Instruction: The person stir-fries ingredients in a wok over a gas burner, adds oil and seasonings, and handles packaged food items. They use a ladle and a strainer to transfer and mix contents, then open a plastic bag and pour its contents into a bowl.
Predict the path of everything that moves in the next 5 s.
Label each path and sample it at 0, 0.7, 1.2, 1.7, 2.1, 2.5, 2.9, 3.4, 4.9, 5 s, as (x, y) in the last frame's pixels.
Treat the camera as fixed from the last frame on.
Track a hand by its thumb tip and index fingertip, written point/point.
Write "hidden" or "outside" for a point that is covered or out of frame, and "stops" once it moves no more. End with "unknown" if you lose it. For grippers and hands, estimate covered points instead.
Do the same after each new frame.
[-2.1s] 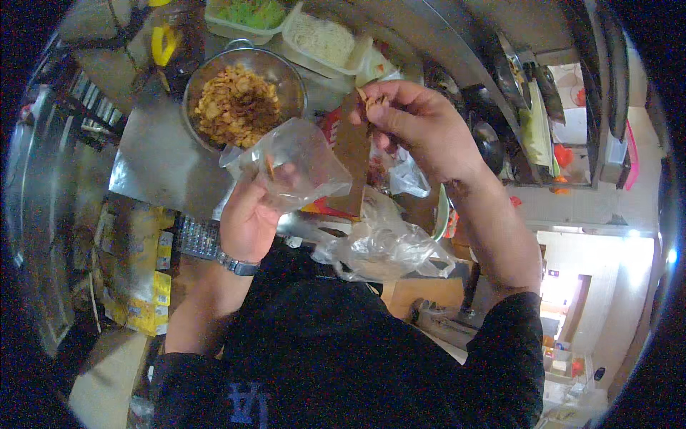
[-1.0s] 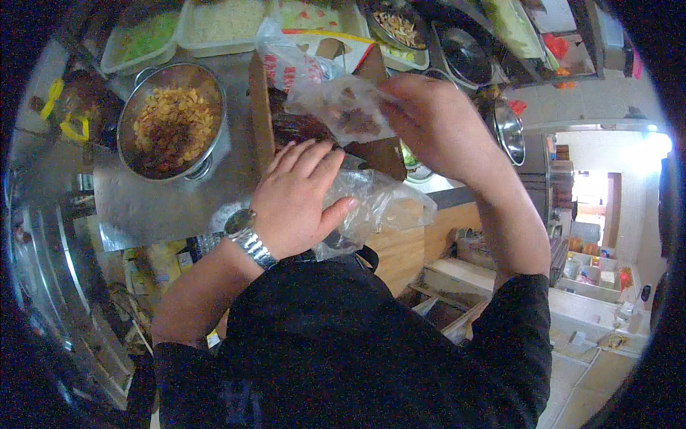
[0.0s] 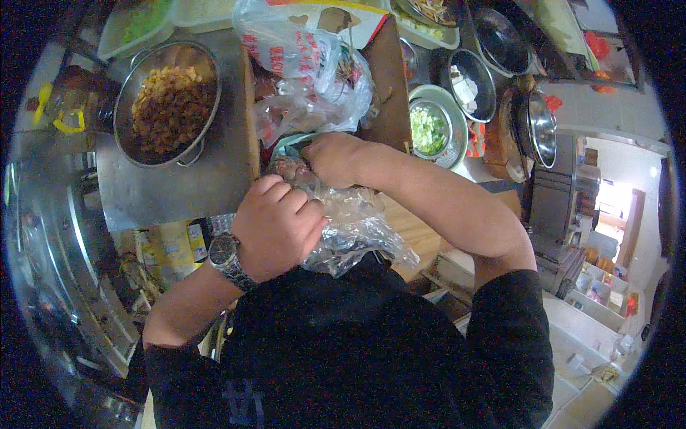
crumpled clear plastic carrier bag: (348, 227) (334, 248) (324, 271) (326, 274) (328, 273) (329, 270) (332, 267) (320, 265) (330, 222) (328, 213)
left hand: (320, 222)/(310, 219) (317, 233)/(309, 228) (312, 241)/(310, 233) (313, 241)/(311, 233) (316, 241)/(312, 233) (317, 238)/(310, 232) (319, 235)/(312, 229) (309, 254)/(308, 245) (277, 195)/(289, 174) (267, 160)/(284, 129)
right hand: (324, 172)/(323, 169) (322, 178)/(330, 170) (322, 169)/(330, 164) (324, 167)/(329, 156) (327, 162)/(334, 157) (320, 157)/(332, 153) (328, 174)/(336, 168) (275, 136)/(279, 135) (368, 214)/(366, 205) (355, 232)/(355, 224)

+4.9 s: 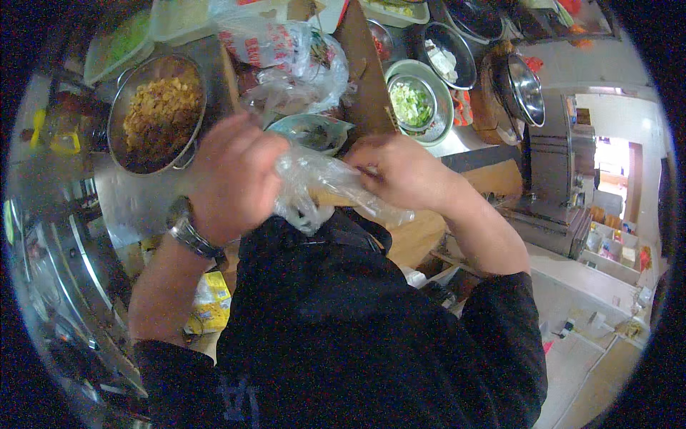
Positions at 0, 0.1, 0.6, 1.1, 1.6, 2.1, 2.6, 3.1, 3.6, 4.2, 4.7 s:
crumpled clear plastic carrier bag: (319, 184) (310, 176) (310, 212) (309, 212) (311, 216) (314, 214) (308, 215) (307, 216) (317, 210) (314, 222) (314, 222)
clear zip bag of bay leaves: hidden hidden hidden hidden hidden hidden hidden hidden (298, 105) (314, 63) (302, 76)
left hand: (267, 169)/(275, 147) (254, 137)/(266, 107) (300, 203)/(289, 196) (298, 207)/(287, 202) (296, 207)/(286, 204) (297, 207)/(287, 206) (294, 218)/(283, 212) (298, 216)/(285, 211) (303, 207)/(296, 189) (297, 127)/(305, 121) (284, 136)/(291, 110)
right hand: (358, 179)/(355, 172) (348, 196)/(347, 190) (342, 166)/(332, 160) (314, 143)/(314, 142) (319, 147)/(315, 140) (330, 146)/(325, 144) (320, 137)/(321, 135) (315, 144)/(321, 138) (328, 96)/(333, 91) (422, 48)/(402, 22) (395, 68)/(388, 39)

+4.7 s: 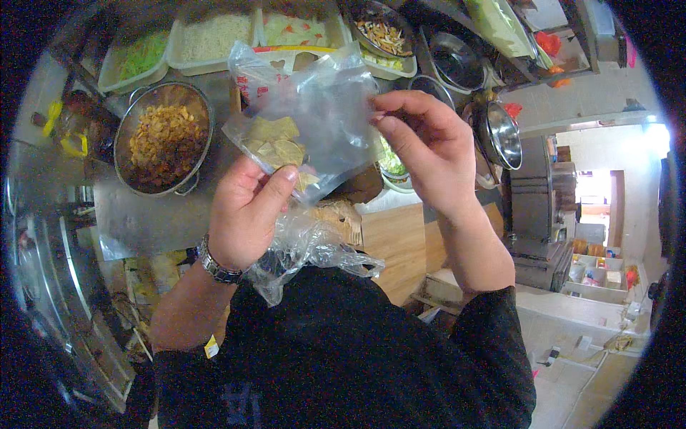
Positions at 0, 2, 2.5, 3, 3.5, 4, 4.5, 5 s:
clear zip bag of bay leaves: (309, 127) (291, 172) (274, 173) (268, 172) (267, 171) (263, 179) (248, 164) (234, 189)
pinch of dried bay leaves: hidden hidden hidden (269, 164) (266, 166) (258, 176) (286, 140) (242, 191)
left hand: (289, 172)/(296, 152) (279, 198)/(292, 188) (276, 200)/(288, 197) (264, 201)/(278, 193) (261, 195)/(274, 181) (267, 196)/(277, 179) (253, 189)/(265, 179) (233, 206)/(247, 184)
right hand: (379, 125)/(375, 102) (305, 201)/(297, 181) (284, 185)/(284, 170) (288, 171)/(291, 162) (287, 178)/(288, 168) (282, 187)/(282, 174) (300, 150)/(305, 148) (264, 198)/(255, 170)

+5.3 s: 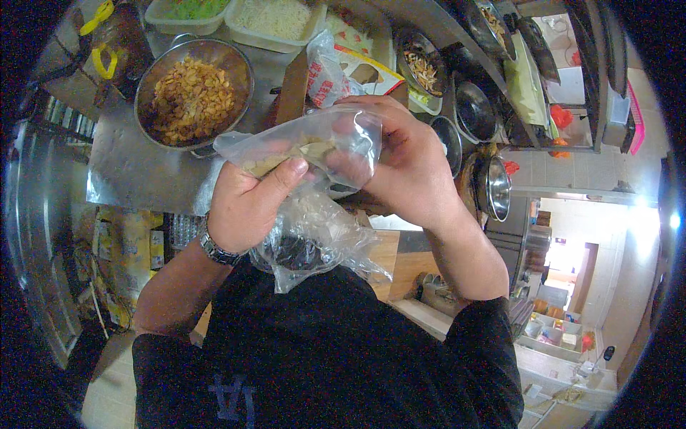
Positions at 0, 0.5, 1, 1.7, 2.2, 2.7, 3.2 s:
clear zip bag of bay leaves: (307, 148) (287, 132) (256, 148) (237, 152) (200, 155) (187, 230) (388, 123)
pinch of dried bay leaves: (317, 150) (334, 123) (288, 145) (274, 150) (288, 87) (218, 71) hidden
left hand: (301, 165)/(316, 150) (279, 158)/(294, 150) (250, 157)/(261, 151) (236, 166)/(243, 162) (192, 178)/(205, 167) (182, 247)/(191, 236) (312, 208)/(310, 154)
right hand: (340, 160)/(340, 132) (347, 138)/(345, 137) (306, 150)/(304, 148) (285, 158)/(291, 160) (295, 98)/(293, 98) (218, 70)/(228, 66) (411, 148)/(408, 133)

